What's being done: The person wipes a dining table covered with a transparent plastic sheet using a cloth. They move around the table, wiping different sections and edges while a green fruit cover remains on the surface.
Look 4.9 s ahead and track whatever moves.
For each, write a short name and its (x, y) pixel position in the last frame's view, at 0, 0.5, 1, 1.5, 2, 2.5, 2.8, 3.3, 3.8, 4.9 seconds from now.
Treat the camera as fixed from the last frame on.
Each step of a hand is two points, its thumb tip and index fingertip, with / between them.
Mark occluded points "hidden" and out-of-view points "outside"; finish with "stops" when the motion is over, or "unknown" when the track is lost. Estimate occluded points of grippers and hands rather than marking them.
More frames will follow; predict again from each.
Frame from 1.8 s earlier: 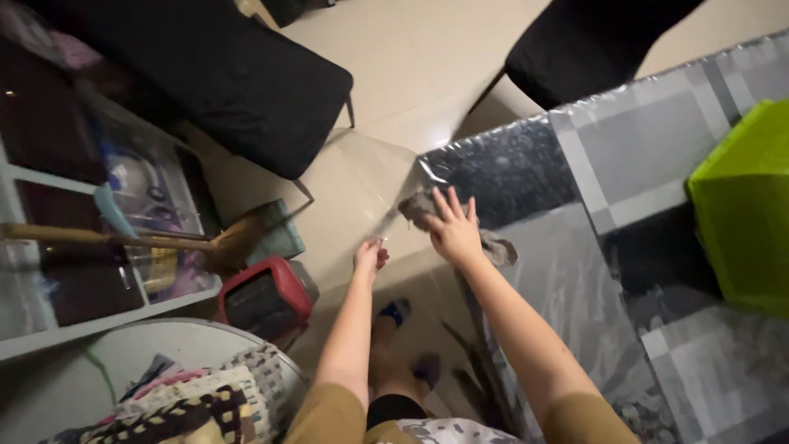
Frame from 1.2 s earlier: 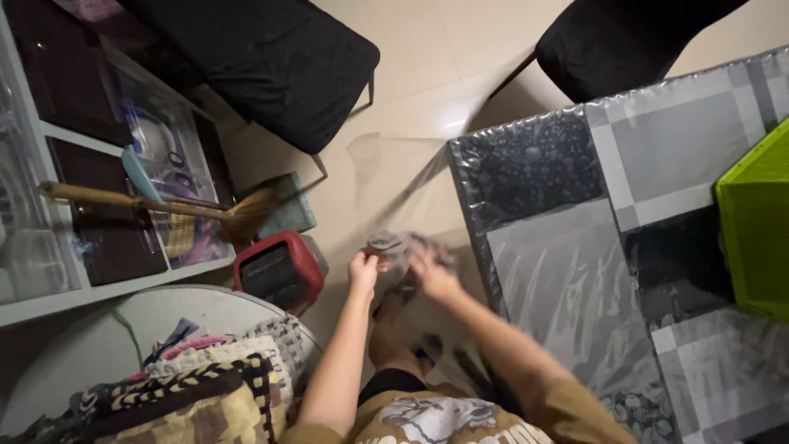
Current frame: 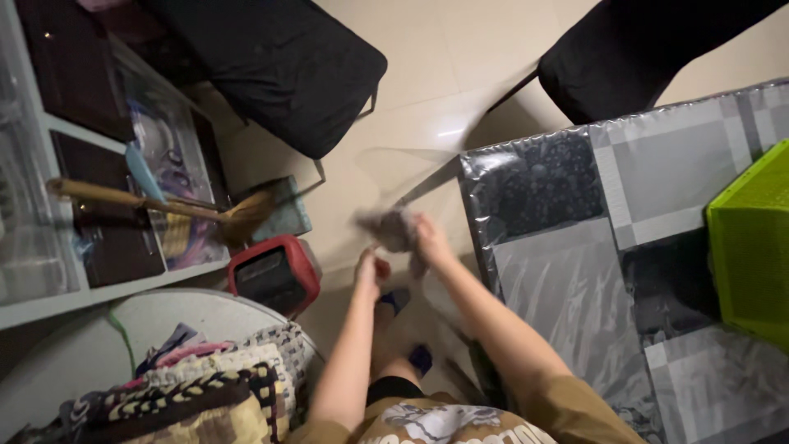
gray wiping cloth: (394, 231) (448, 192) (399, 238) (404, 214) (447, 272) (480, 283) (480, 284) (498, 298) (426, 341) (486, 331)
transparent plastic table cover: (629, 271) (626, 262) (622, 264) (627, 266) (634, 274) (637, 282) (640, 284) (644, 297) (639, 326) (649, 325)
left hand: (372, 246)/(380, 246) (359, 198)/(363, 193) (355, 208)/(361, 205) (356, 205)/(361, 202) (360, 211)/(366, 210) (395, 233)/(388, 230) (421, 251)/(423, 246) (394, 281)/(396, 282) (377, 283)/(377, 285) (435, 365)/(435, 362)
right hand: (416, 219)/(412, 209) (438, 214)/(441, 187) (397, 248)/(383, 232) (405, 224)/(389, 209) (434, 290)/(422, 264) (466, 307)/(469, 288) (479, 313)/(482, 304) (482, 330)/(486, 321) (411, 359)/(402, 342) (478, 351)/(479, 337)

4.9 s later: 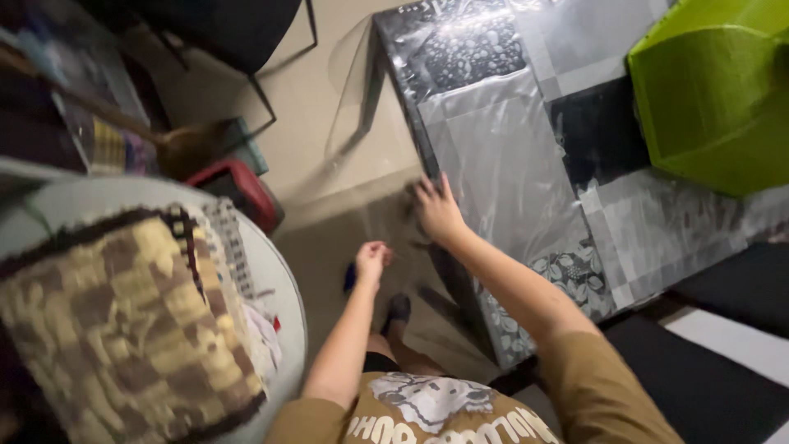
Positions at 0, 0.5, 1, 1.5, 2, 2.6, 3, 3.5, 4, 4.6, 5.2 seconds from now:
gray wiping cloth: (425, 195) (385, 261) (389, 283) (347, 255) (359, 273) (370, 284) (369, 297) (385, 300) (404, 311) (472, 305) (388, 361)
transparent plastic table cover: (567, 142) (571, 168) (566, 174) (553, 183) (570, 188) (574, 193) (572, 204) (578, 208) (583, 211) (602, 258) (582, 244)
left hand: (383, 242)/(383, 240) (340, 248)/(342, 248) (335, 248)/(335, 249) (326, 248)/(327, 241) (330, 244)/(330, 243) (352, 268)/(362, 264) (346, 290)/(365, 290) (370, 315)/(364, 303) (382, 344)/(378, 331) (362, 353)/(349, 338) (370, 376)/(372, 371)
right hand: (419, 215)/(420, 203) (410, 273)/(399, 249) (392, 294)/(378, 278) (345, 272)/(334, 253) (352, 296)/(345, 273) (369, 306)/(363, 274) (373, 313)/(365, 296) (396, 327)/(386, 310) (407, 340)/(396, 321) (493, 303)/(479, 283) (386, 389)/(379, 373)

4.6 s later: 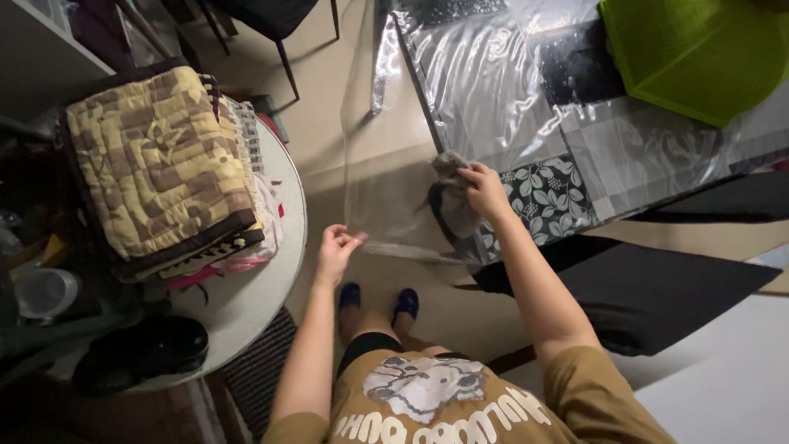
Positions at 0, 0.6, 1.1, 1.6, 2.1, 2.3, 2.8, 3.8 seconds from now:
gray wiping cloth: (454, 191) (378, 248) (378, 258) (406, 270) (476, 256) (383, 275) (378, 288) (442, 310)
transparent plastic table cover: (549, 86) (543, 100) (545, 118) (526, 135) (528, 146) stops
left hand: (355, 238)/(344, 225) (361, 270)/(364, 267) (369, 272)/(371, 267) (387, 298)/(393, 270) (375, 302)/(380, 297) (375, 303)/(380, 296) (375, 299)/(379, 298) (404, 324)/(405, 312)
right hand: (472, 187)/(460, 170) (375, 273)/(369, 257) (390, 291)/(386, 273) (409, 285)/(407, 266) (471, 276)/(467, 259) (383, 308)/(376, 291) (389, 316)/(381, 304) (419, 332)/(423, 312)

